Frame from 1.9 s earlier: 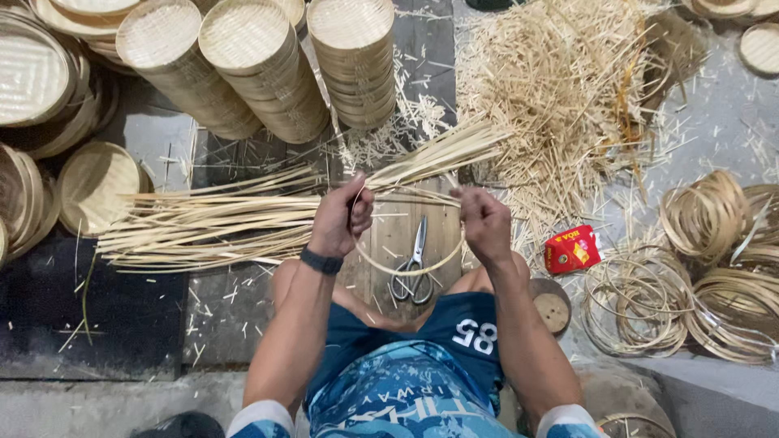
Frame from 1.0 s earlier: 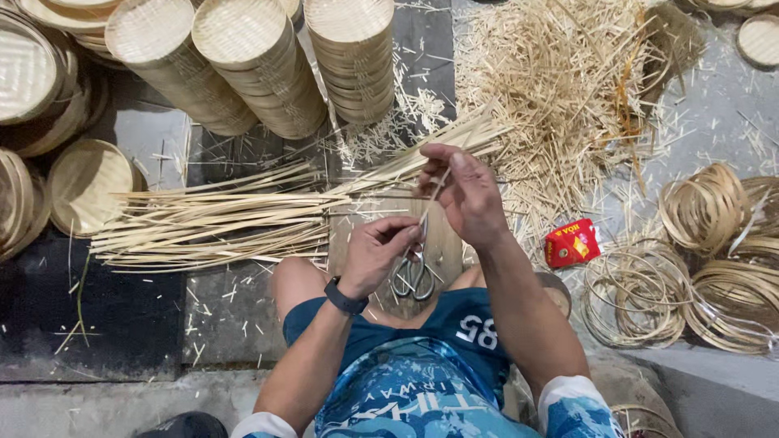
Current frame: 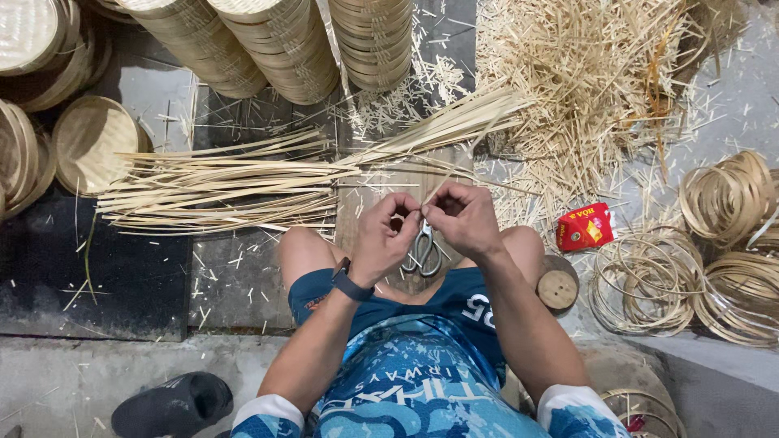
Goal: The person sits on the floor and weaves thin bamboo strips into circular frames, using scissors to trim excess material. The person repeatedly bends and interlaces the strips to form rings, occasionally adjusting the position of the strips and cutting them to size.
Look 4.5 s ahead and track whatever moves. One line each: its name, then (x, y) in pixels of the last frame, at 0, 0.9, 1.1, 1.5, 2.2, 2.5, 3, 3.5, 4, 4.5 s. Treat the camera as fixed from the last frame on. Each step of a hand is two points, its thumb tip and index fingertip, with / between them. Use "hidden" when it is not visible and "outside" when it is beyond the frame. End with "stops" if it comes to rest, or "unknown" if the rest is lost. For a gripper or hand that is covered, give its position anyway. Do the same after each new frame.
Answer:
thin bamboo binding strip: (433, 191) (461, 179) (478, 183) (407, 239) (417, 236) (443, 198) (471, 208) (460, 276) hidden hidden
flat bamboo strip for a ring: hidden hidden hidden hidden hidden hidden hidden (266, 187) (388, 213) (411, 262)
left hand: (416, 215)/(416, 209) (417, 232)/(419, 229) (392, 244)/(392, 243) (404, 258)/(406, 258) (399, 279)/(398, 276) (375, 266)/(377, 271) (319, 159)/(329, 170) (311, 165)/(315, 169) (347, 205)/(359, 201) (277, 197)/(301, 210)
right hand: (425, 207)/(427, 209) (451, 190)/(446, 184) (527, 144)/(523, 141) (409, 229)/(404, 234) (427, 185)/(419, 193) (442, 147)/(440, 155) (466, 201)/(463, 211) (440, 230)/(436, 242) (480, 210)/(481, 205) (586, 207)/(565, 192)

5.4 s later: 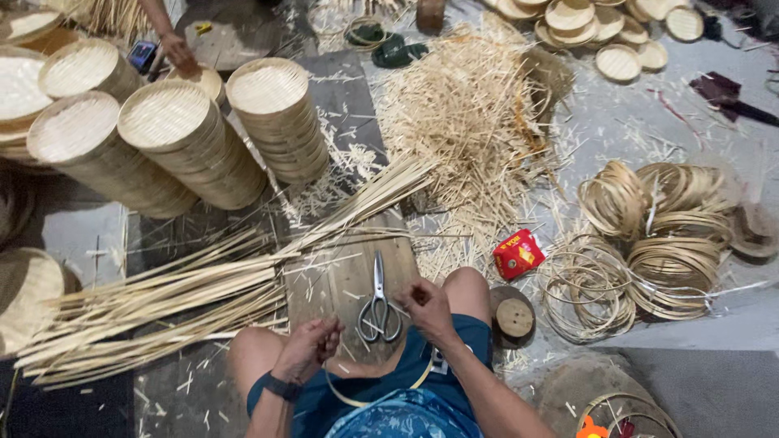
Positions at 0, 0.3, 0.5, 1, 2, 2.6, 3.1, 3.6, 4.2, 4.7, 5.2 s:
thin bamboo binding strip: hidden (399, 319) (370, 355) (393, 318) (367, 250) (379, 240) (382, 260) (378, 283) hidden hidden hidden
flat bamboo strip for a ring: (375, 403) (374, 372) (375, 374) (377, 376) (360, 232) (365, 224) (377, 248) (375, 246) (358, 279) (426, 310) (373, 320)
left hand: (330, 317)/(337, 330) (346, 324)/(353, 335) (364, 329)/(366, 343) (374, 348)/(372, 355) (326, 244)/(340, 251) (339, 257)/(350, 260) (361, 271)/(366, 268) (355, 264)/(366, 271) (356, 291)/(360, 283) (395, 331)/(401, 337) (364, 296)/(367, 283)
right hand: (397, 298)/(401, 302) (394, 340)/(371, 328) (391, 345)/(366, 339) (383, 350)/(381, 344) (388, 263)/(386, 259) (384, 260)/(386, 260) (389, 254)/(392, 242) (395, 282)/(392, 286) (368, 286)/(367, 274) (368, 285)/(368, 284) (366, 310)/(367, 305)

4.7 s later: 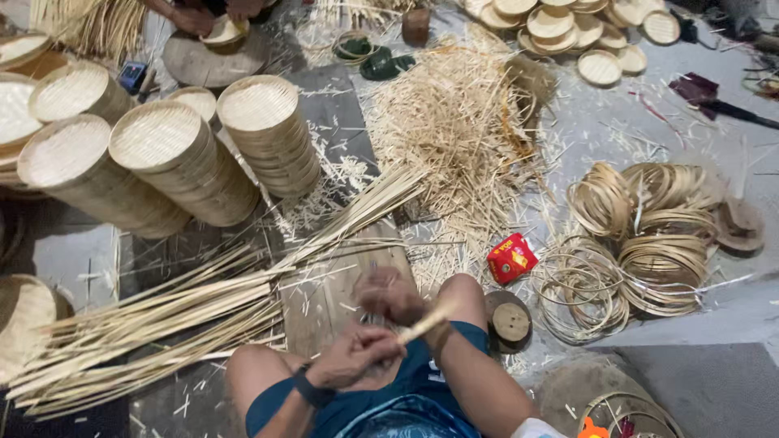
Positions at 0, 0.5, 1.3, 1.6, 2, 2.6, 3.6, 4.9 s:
flat bamboo strip for a ring: (421, 326) (369, 338) (362, 273) (387, 269) (405, 346) (329, 339) (382, 337) (360, 342)
left hand: (391, 349)/(397, 354) (359, 315)/(361, 301) (350, 301)/(352, 293) (368, 299)/(360, 284) (354, 317)/(356, 321) (349, 308)/(355, 305) (350, 318)/(349, 314) (364, 313)/(365, 305)
right hand: (362, 303)/(362, 302) (361, 327)/(361, 323) (361, 310)/(360, 307) (359, 289)/(353, 286) (359, 308)/(360, 301) (366, 298)/(370, 295) (401, 308)/(413, 304) (383, 394)/(383, 399)

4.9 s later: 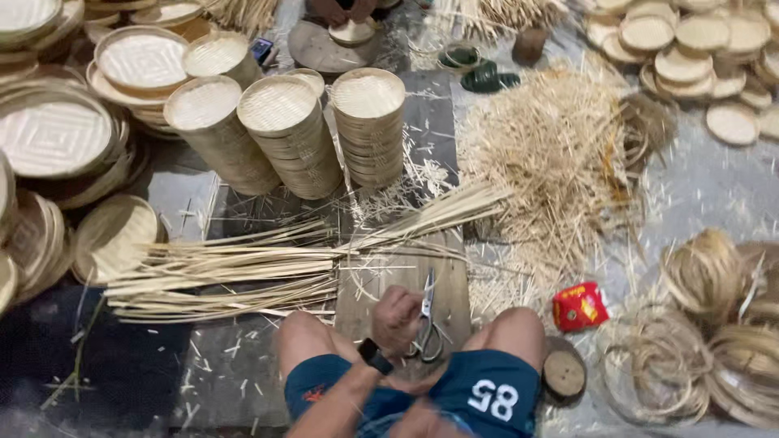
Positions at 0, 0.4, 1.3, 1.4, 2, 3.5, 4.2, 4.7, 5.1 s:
flat bamboo strip for a ring: (408, 335) (414, 329) (419, 304) (418, 286) (395, 283) hidden hidden hidden hidden
flat bamboo strip for a ring: hidden hidden hidden hidden hidden (304, 320) (421, 350) (428, 411) (298, 249)
left hand: (417, 308)/(421, 301) (410, 313)/(415, 320) (376, 266)/(386, 283) (364, 250)/(373, 264) (350, 238)/(362, 251) (382, 306)/(382, 300) (283, 300)/(276, 294) (376, 316)/(366, 331) (283, 251)/(284, 236)
right hand: (416, 390)/(415, 396) (432, 331)/(432, 310) (465, 267)/(448, 274) (484, 254)/(461, 266) (441, 260)/(434, 261) (430, 281)/(426, 278) (580, 294)/(557, 287) (464, 334)/(472, 350) (576, 283)/(571, 286)

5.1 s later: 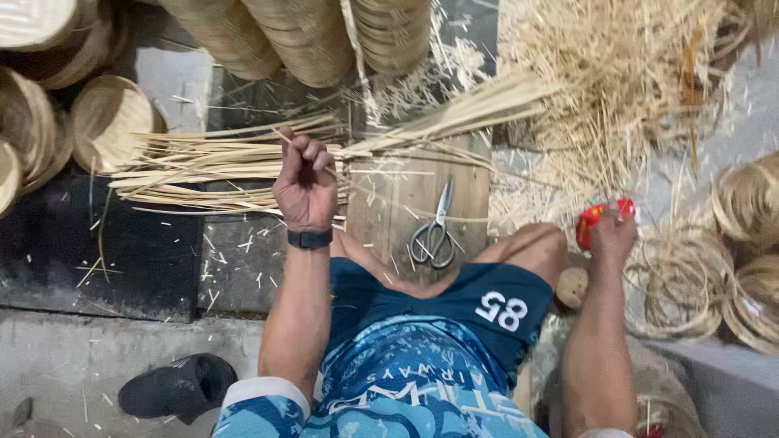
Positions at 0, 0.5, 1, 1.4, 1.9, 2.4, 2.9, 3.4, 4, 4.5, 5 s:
flat bamboo strip for a ring: (304, 146) (417, 149) (399, 146) (385, 198) (436, 269) (440, 304) (441, 302) (440, 304) (469, 277) (476, 211) (481, 217)
thin bamboo binding strip: hidden hidden hidden hidden hidden hidden (456, 301) (476, 296) (484, 277) (475, 253) (473, 259)
left hand: (287, 147)/(288, 128) (412, 149)/(411, 127) (405, 161)/(404, 147) (172, 154)/(180, 149) (268, 222)/(287, 239) (371, 221)/(362, 235) (435, 262)/(437, 273) (449, 279)/(446, 286) (453, 267)/(456, 279) (445, 246)/(453, 246) (448, 245)/(454, 248)
right hand: (629, 207)/(621, 209) (431, 146)/(441, 115) (539, 113)/(526, 128) (567, 197)/(562, 200) (618, 207)/(615, 196) (525, 238)/(535, 220) (480, 296)/(451, 275) (463, 289)/(464, 273) (486, 281)/(492, 261) (493, 263)/(495, 264) (490, 271)/(491, 271)

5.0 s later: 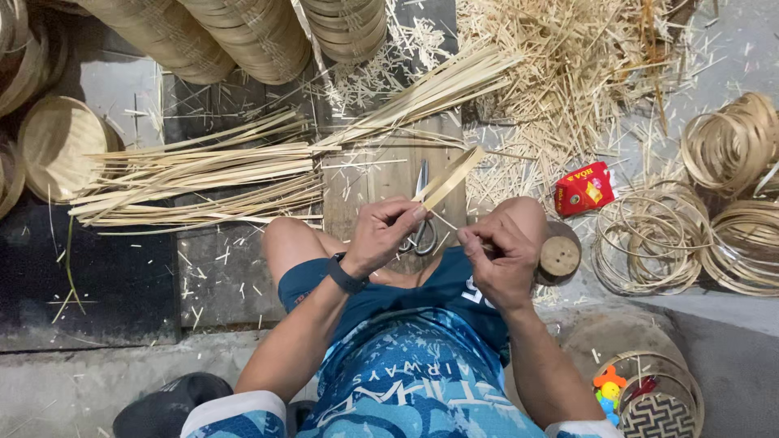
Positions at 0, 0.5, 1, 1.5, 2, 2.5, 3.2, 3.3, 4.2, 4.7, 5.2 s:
flat bamboo strip for a ring: (450, 179) (452, 189) (487, 217) (436, 205) (503, 249) (446, 186) (463, 164) (465, 164) (478, 159) (523, 196) (481, 263)
left hand: (420, 212)/(427, 214) (425, 217)/(432, 221) (445, 239)/(451, 246) (431, 227)/(440, 223) (454, 265)/(461, 267) (425, 195)/(432, 196) (440, 213)/(443, 207) (436, 198)/(443, 203) (443, 193)/(446, 172) (459, 206)/(464, 192) (446, 216)/(448, 202)
right hand: (464, 233)/(465, 233) (466, 233)/(467, 233) (451, 207)/(450, 208) (443, 220)/(438, 211) (445, 214)/(437, 223) (446, 231)/(445, 224) (453, 222)/(451, 216) (462, 221)/(456, 219) (460, 213)/(460, 211) (458, 189)/(456, 186) (450, 203)/(456, 190)

